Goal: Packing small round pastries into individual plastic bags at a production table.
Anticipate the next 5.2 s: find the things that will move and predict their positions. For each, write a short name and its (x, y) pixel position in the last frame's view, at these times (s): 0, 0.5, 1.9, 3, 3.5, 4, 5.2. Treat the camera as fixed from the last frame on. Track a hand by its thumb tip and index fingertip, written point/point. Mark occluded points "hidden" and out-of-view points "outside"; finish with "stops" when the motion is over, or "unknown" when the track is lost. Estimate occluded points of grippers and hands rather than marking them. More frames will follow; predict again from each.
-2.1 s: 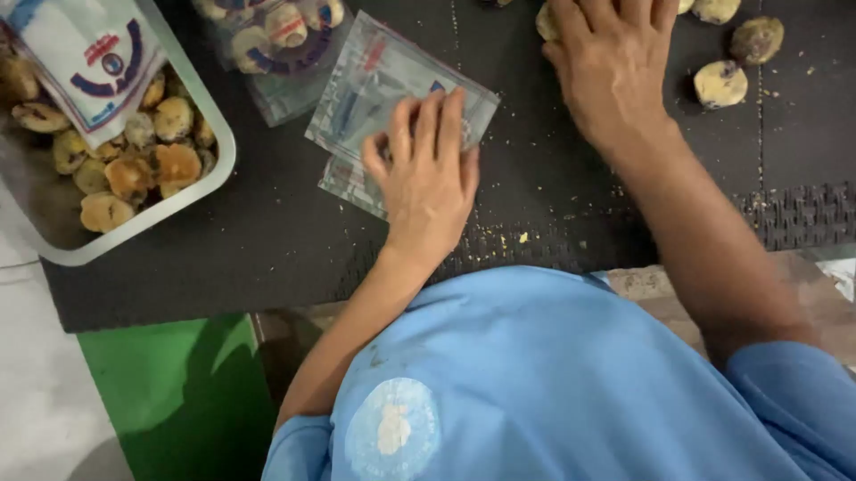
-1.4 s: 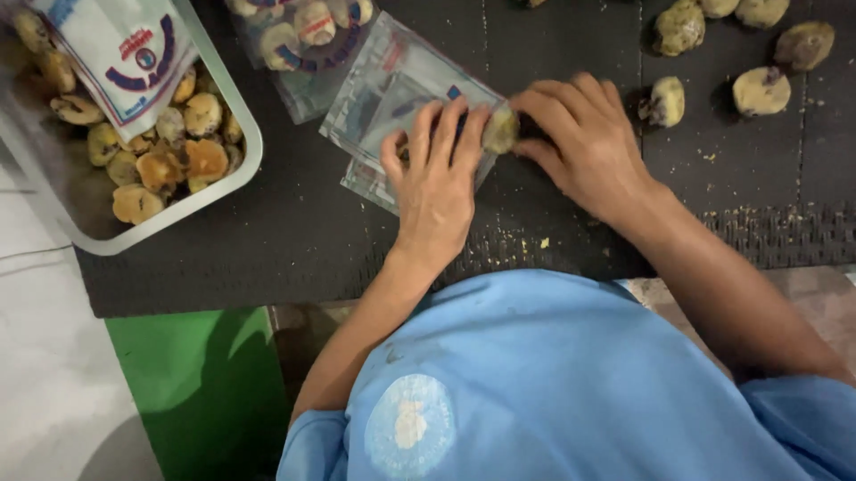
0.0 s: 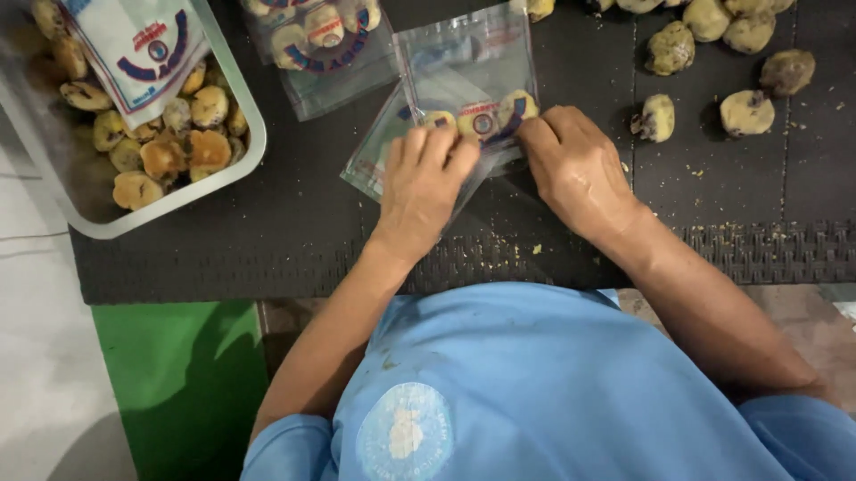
clear printed plastic bag: (468, 87) (460, 88) (500, 74) (479, 76) (473, 88) (468, 90) (447, 76)
round yellow pastry: (518, 110) (494, 38) (489, 38) (489, 38) (489, 38) (489, 38) (476, 46)
round yellow pastry: (477, 122) (455, 57) (457, 67) (457, 67) (457, 67) (457, 67) (439, 67)
round yellow pastry: (439, 127) (416, 67) (424, 90) (424, 90) (424, 90) (424, 90) (402, 84)
round yellow pastry: hidden hidden hidden hidden outside (573, 157) (516, 101)
left hand: (462, 142)/(473, 139) (423, 134)/(442, 94) (532, 136)/(537, 86) (539, 135)/(540, 81) (513, 123)/(527, 105) (513, 131)/(521, 110) (495, 104)/(512, 74)
right hand: (529, 137)/(525, 131) (521, 128)/(499, 66) (580, 128)/(579, 120) (691, 50)/outside outside (551, 168)/(591, 144) (517, 130)/(515, 134)

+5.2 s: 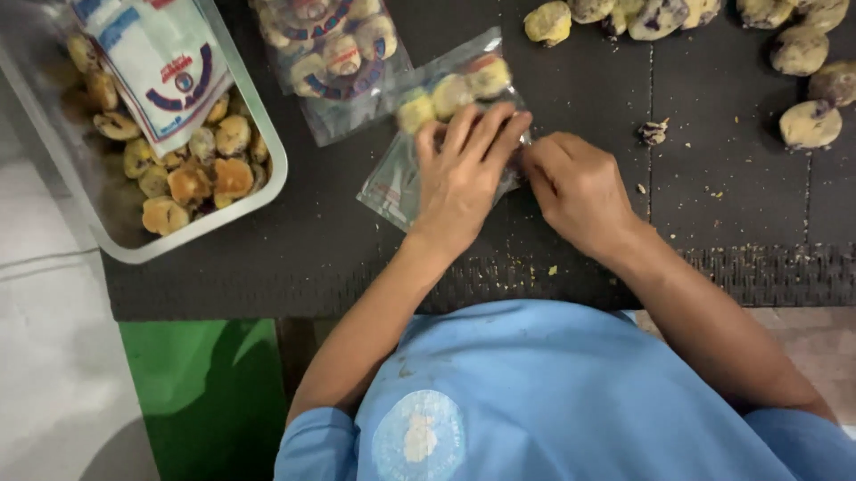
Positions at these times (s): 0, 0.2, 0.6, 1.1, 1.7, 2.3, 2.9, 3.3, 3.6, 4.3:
clear printed plastic bag: (461, 110) (472, 108) (472, 110) (465, 111) (457, 122) outside hidden hidden hidden hidden
clear printed plastic bag: hidden hidden hidden hidden hidden hidden hidden (140, 24) (156, 31) (135, 30)
round yellow pastry: (488, 75) (504, 75) (510, 75) (511, 60) hidden hidden hidden hidden hidden hidden
round yellow pastry: (452, 95) (466, 88) (470, 85) (472, 73) hidden hidden hidden hidden hidden hidden
round yellow pastry: (416, 112) (428, 98) (431, 88) (430, 82) hidden hidden hidden hidden hidden hidden
round yellow pastry: (529, 133) (520, 124) (516, 125) (505, 110) hidden hidden hidden hidden hidden hidden
left hand: (509, 138)/(525, 110) (493, 166)/(519, 104) (438, 157)/(451, 149) (461, 165)/(464, 162) outside (349, 36)/(353, 6) (214, 109)/(194, 110) (180, 78)/(200, 108) (199, 119)/(199, 134) (185, 87)/(184, 101)
right hand: (530, 159)/(528, 163) (541, 165)/(534, 167) (531, 157)/(522, 158) (498, 177)/(493, 144) (498, 61)/(472, 88) outside (481, 170)/(472, 166) (507, 214)/(499, 205) (510, 217)/(499, 209) (501, 189)/(493, 184)

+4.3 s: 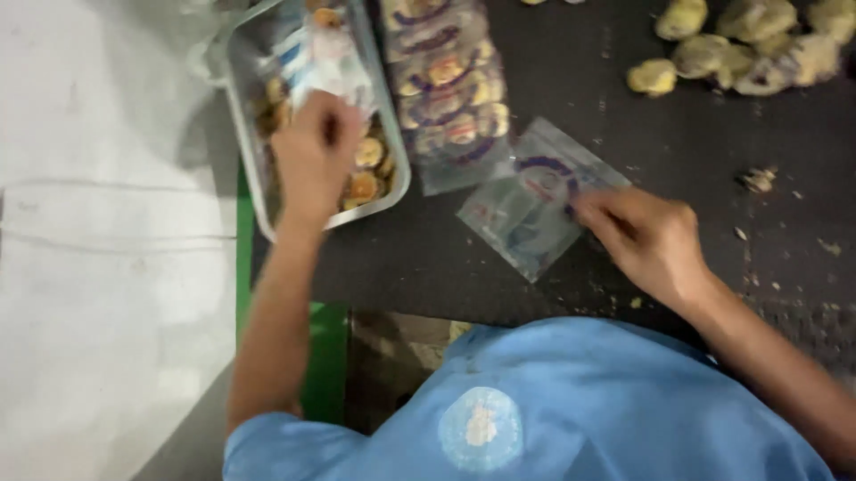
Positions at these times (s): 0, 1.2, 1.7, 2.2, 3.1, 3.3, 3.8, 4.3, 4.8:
clear printed plastic bag: (328, 73) (562, 153) (572, 145) (589, 155) (589, 151) (589, 152) (591, 142) (578, 138) (570, 138)
round yellow pastry: hidden (650, 184) (630, 199) hidden hidden hidden hidden hidden hidden
round yellow pastry: hidden (702, 118) (702, 118) (698, 119) (612, 200) (611, 200) hidden hidden hidden
round yellow and purple pastry: hidden (794, 131) (794, 131) (794, 130) (793, 128) (794, 131) (659, 211) (643, 183) (612, 168)
left hand: (349, 113)/(346, 123) (588, 201)/(589, 172) (597, 207)/(609, 168) (599, 195)/(619, 158) (604, 197)/(622, 166) (594, 194)/(618, 162) (628, 199)/(639, 162) (628, 204)/(635, 166) (586, 199)/(593, 159)
right hand: (586, 211)/(579, 207) (645, 184)/(665, 174) (626, 213)/(645, 183) (710, 143)/(715, 102) (772, 144)/(794, 100) (779, 135)/(803, 102) (655, 229)/(691, 204) (638, 196)/(656, 159) (624, 189)/(624, 186)

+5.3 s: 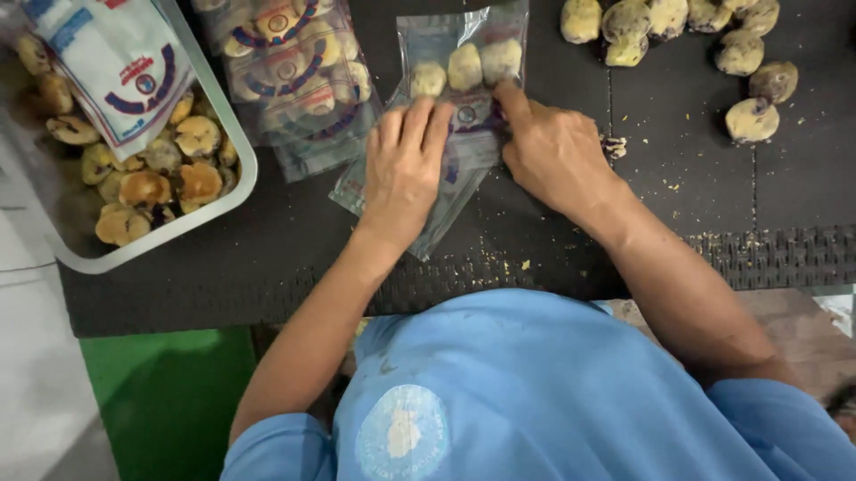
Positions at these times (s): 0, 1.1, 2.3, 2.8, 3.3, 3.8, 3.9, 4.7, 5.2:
round yellow pastry: (427, 80) (436, 89) (436, 89) (436, 89) (414, 83) (406, 74) (407, 74) (421, 64) (424, 50)
round yellow pastry: (464, 67) (471, 68) (471, 68) (471, 68) (450, 63) (443, 57) (444, 58) (458, 55) (468, 49)
round yellow and purple pastry: (502, 60) (501, 46) (501, 46) (501, 46) (480, 45) (474, 40) (476, 41) (495, 46) (507, 50)
round yellow pastry: hidden (553, 138) hidden hidden hidden hidden hidden (430, 98) (430, 85)
round yellow pastry: hidden hidden (672, 43) (539, 153) (513, 122) (499, 98) (499, 100) (504, 79) (507, 89)
left hand: (437, 127)/(447, 108) (510, 117)/(515, 89) (536, 150)/(531, 91) (522, 115)/(531, 94) (495, 134)/(514, 106) (471, 138)/(471, 113) (476, 162)/(451, 123) (430, 131)/(442, 123) (445, 126)/(442, 116)
right hand: (523, 141)/(505, 91) (562, 144)/(570, 134) (664, 64)/(669, 22) (543, 151)/(563, 145) (526, 121)/(531, 103) (515, 114)/(507, 113) (519, 118)/(515, 118) (523, 125)/(509, 108) (496, 147)/(484, 118)

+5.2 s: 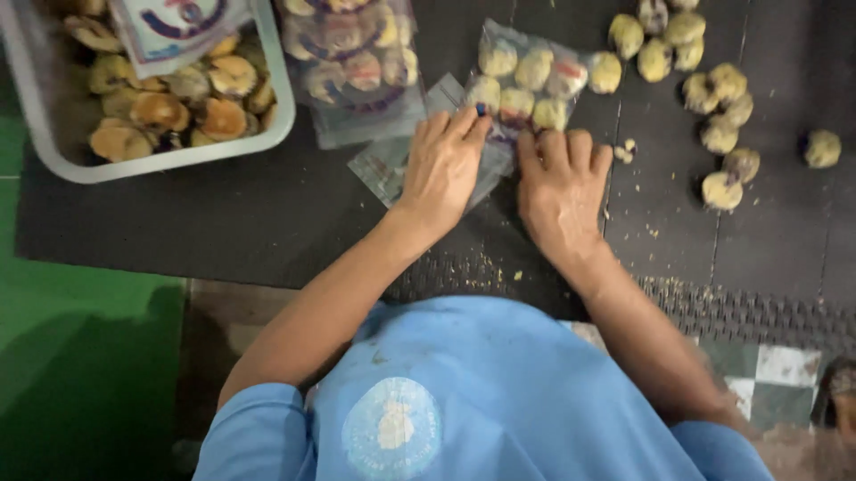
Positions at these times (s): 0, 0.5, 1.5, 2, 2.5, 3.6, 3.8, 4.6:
clear printed plastic bag: (526, 96) (493, 111) outside hidden hidden hidden hidden hidden
bunch of filled pastry bags: hidden hidden (345, 17) outside outside outside outside outside
bunch of filled pastry bags: hidden hidden (363, 118) (363, 118) (363, 118) (363, 118) (363, 118) (385, 95)
left hand: (487, 133)/(485, 125) (474, 64)/(471, 84) outside outside outside outside outside (430, 112)/(450, 62)
right hand: (526, 163)/(522, 135) (506, 133)/(498, 140) outside (423, 41)/(422, 70) (388, 30)/(354, 51) outside/(380, 2) outside outside

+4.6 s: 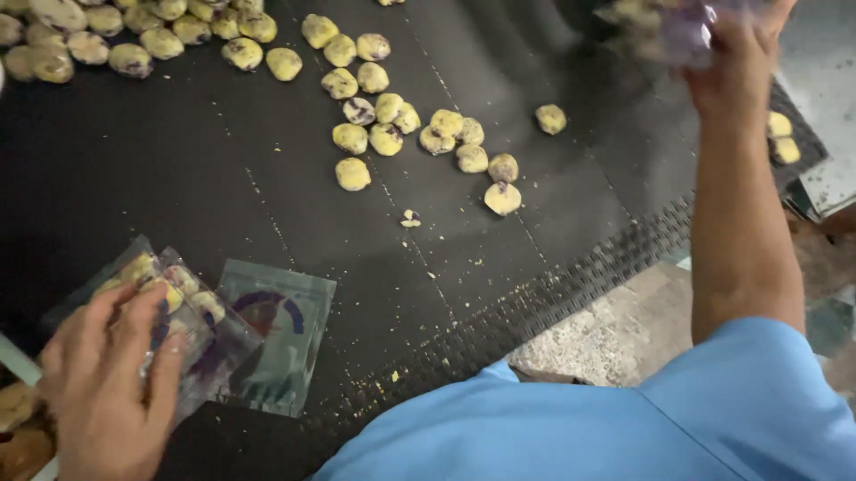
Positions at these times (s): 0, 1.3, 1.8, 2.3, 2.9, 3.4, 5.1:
bunch of filled pastry bags: (675, 27) hidden (643, 60) (672, 70) (666, 57) (661, 44) (661, 44)
bunch of filled pastry bags: (154, 321) (155, 323) (149, 325) (158, 317) (349, 161) (176, 281) hidden
left hand: (172, 339)/(161, 289) (166, 346)/(158, 303) (183, 355)/(170, 319) (179, 340)/(173, 306) (348, 102)/(358, 55) (193, 264)/(180, 238) unknown

